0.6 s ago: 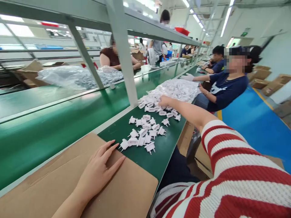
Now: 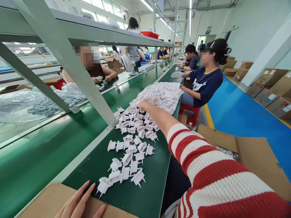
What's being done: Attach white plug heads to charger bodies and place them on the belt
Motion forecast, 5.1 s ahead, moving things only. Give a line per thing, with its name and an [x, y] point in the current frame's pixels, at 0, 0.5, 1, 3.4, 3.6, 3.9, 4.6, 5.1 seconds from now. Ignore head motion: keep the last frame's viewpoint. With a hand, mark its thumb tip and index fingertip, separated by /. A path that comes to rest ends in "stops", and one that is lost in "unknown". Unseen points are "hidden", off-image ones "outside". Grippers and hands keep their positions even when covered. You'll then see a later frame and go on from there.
small cluster of white plug heads: hidden hidden hidden [72, 149] [72, 149] [72, 149] [63, 160] hidden

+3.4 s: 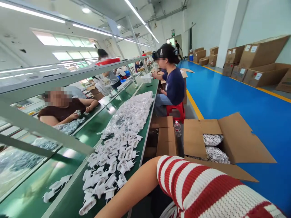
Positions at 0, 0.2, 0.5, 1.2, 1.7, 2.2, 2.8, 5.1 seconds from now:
small cluster of white plug heads: [57, 187] [57, 187] [57, 187] [48, 205] hidden hidden hidden hidden

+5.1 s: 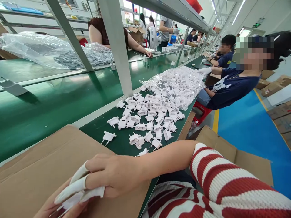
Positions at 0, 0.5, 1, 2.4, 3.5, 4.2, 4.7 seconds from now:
small bunch of white plug heads: [70, 202] [66, 207] [53, 216] [72, 195] [55, 215] outside [49, 209]
small bunch of white plug heads: hidden hidden hidden hidden [87, 163] [68, 180] [80, 167]
white two-pin plug head: hidden hidden hidden hidden hidden [96, 195] outside
right hand: [87, 187]/[85, 188] [81, 194]/[81, 187] [78, 195]/[78, 181] [93, 174]/[81, 155] [86, 162]/[80, 150] [72, 179]/[71, 167] [85, 156]/[80, 155]

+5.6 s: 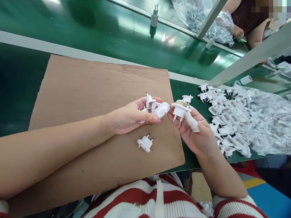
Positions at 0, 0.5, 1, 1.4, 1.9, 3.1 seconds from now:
small bunch of white plug heads: [149, 108] [148, 105] [153, 117] [154, 119] [152, 112] [155, 118]
small bunch of white plug heads: [180, 111] [177, 112] [198, 135] [198, 135] [198, 135] hidden
white two-pin plug head: hidden hidden [159, 110] [159, 110] [159, 108] [170, 106]
left hand: [160, 120]/[160, 103] [163, 121]/[159, 101] [161, 124]/[163, 107] [162, 126]/[164, 111] [160, 115]/[156, 105] [150, 102]/[154, 97]
right hand: [185, 113]/[179, 103] [182, 112]/[177, 103] [190, 134]/[197, 115] [206, 137]/[207, 133] [209, 128]/[210, 120] [172, 103]/[175, 99]

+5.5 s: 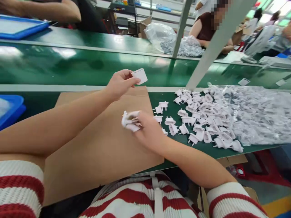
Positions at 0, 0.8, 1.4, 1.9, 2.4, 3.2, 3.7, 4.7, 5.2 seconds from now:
white two-pin plug head: [126, 119] [116, 128] [111, 129] [112, 129] [108, 127] [110, 127] [109, 129] [116, 129] [118, 129]
white charger body: [140, 76] [119, 129] [114, 130] [116, 130] [120, 130] [119, 129] [117, 130] stops
left hand: [139, 80]/[138, 79] [124, 135]/[127, 128] [123, 132]/[126, 130] [124, 132]/[127, 129] [124, 133]/[126, 131] [124, 132]/[127, 130] [123, 132]/[126, 131] [124, 132]/[126, 131] [125, 133]/[124, 133]
right hand: [129, 127]/[127, 121] [128, 128]/[121, 122] [126, 127]/[115, 125] [124, 125]/[118, 124] [123, 124]/[115, 122] [123, 124]/[118, 121] [123, 126]/[116, 125] [129, 125]/[127, 130] [135, 126]/[130, 132]

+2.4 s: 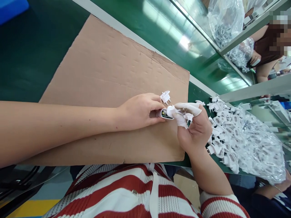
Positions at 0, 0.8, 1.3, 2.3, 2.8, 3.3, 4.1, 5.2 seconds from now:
white two-pin plug head: [171, 111] [169, 111] [165, 111] [167, 114] [170, 121] [190, 138] [177, 105] [183, 106]
white charger body: [165, 114] [165, 113] [162, 113] [164, 115] [169, 125] [188, 138] [175, 120] [180, 123]
left hand: [165, 118]/[164, 116] [166, 117]/[164, 115] [166, 117]/[163, 116] [167, 118]/[163, 116] [169, 120]/[161, 117] [166, 115]/[170, 109] [171, 125]/[174, 115] [169, 136]/[187, 115]
right hand: [179, 113]/[177, 107] [177, 112]/[175, 107] [173, 112]/[170, 109] [176, 114]/[172, 117] [178, 117]/[173, 121] [168, 120]/[178, 101] [166, 130]/[180, 108] [171, 133]/[192, 111]

